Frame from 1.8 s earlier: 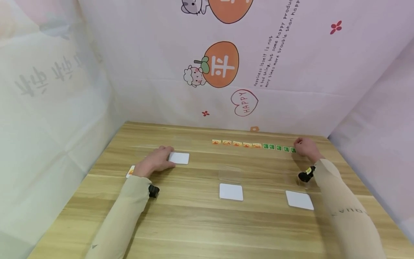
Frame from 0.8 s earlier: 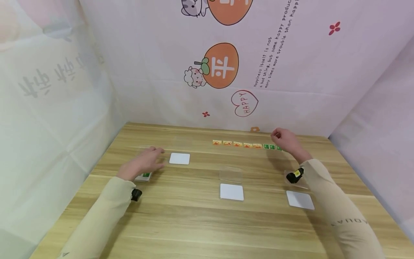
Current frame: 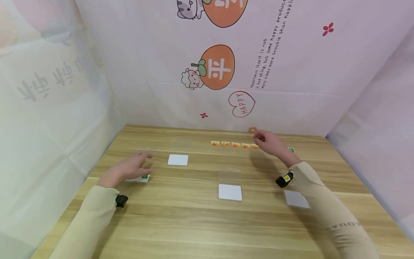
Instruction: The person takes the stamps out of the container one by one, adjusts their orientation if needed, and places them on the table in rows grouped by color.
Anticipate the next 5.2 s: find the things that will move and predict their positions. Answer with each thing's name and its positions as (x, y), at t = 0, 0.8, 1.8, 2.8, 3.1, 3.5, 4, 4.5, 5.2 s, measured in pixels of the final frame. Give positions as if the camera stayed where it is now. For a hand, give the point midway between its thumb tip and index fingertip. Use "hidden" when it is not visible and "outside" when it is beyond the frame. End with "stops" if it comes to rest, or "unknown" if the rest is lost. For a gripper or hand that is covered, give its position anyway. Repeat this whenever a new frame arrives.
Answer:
left hand: (156, 163) (143, 173) (139, 176) stops
right hand: (258, 140) (238, 145) (209, 152) (185, 156) (179, 159) (170, 162) (160, 166) (151, 171) (145, 173)

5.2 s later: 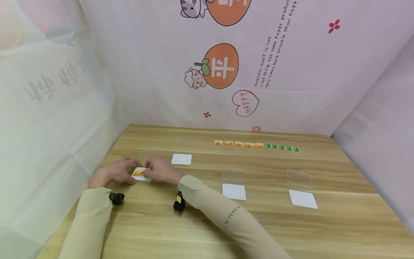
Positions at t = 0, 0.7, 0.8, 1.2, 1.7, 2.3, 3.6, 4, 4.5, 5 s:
orange postage stamp: (138, 173) (139, 173) (139, 172) (139, 173) (138, 173) (143, 165) (164, 157) (169, 154) (177, 150) (187, 146)
right hand: (149, 172) (147, 173) (147, 173) (147, 173) (149, 172) (152, 167) (173, 159) (178, 156) (185, 150) (195, 146)

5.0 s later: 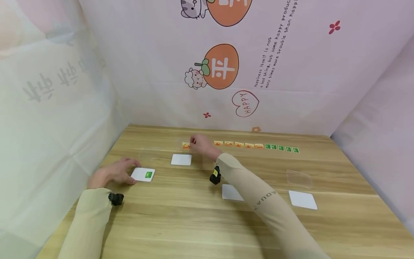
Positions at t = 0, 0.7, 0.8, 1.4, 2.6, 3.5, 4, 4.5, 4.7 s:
orange postage stamp: (186, 146) (196, 143) (197, 142) (201, 141) (206, 141) stops
right hand: (195, 146) (203, 142) (205, 142) (209, 141) (216, 141) (216, 142) (215, 142) (207, 143) (205, 143)

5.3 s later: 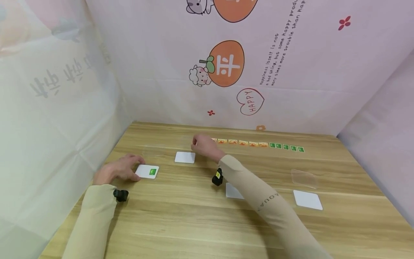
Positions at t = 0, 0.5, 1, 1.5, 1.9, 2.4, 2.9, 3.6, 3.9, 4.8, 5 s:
right hand: (197, 147) (189, 151) (180, 154) (174, 160) (168, 163) (162, 168) (158, 170) (159, 171) (159, 171) (162, 168) (166, 168)

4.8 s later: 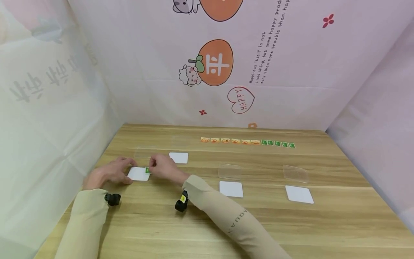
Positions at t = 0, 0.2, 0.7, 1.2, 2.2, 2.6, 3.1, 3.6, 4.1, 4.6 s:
green postage stamp: (148, 170) (151, 170) (159, 167) (167, 165) (186, 159) (193, 156) (203, 154) (210, 153) (217, 151) (225, 150)
right hand: (154, 169) (158, 169) (166, 166) (173, 165) (192, 158) (200, 154) (209, 152) (216, 151) (223, 150) (231, 149)

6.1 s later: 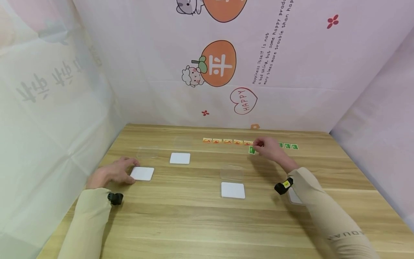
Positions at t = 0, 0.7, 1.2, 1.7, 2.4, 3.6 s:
green postage stamp: (252, 150) (262, 149) (271, 150) (276, 150) (284, 149) (294, 144)
right hand: (257, 147) (268, 146) (276, 146) (281, 146) (288, 145) (298, 140)

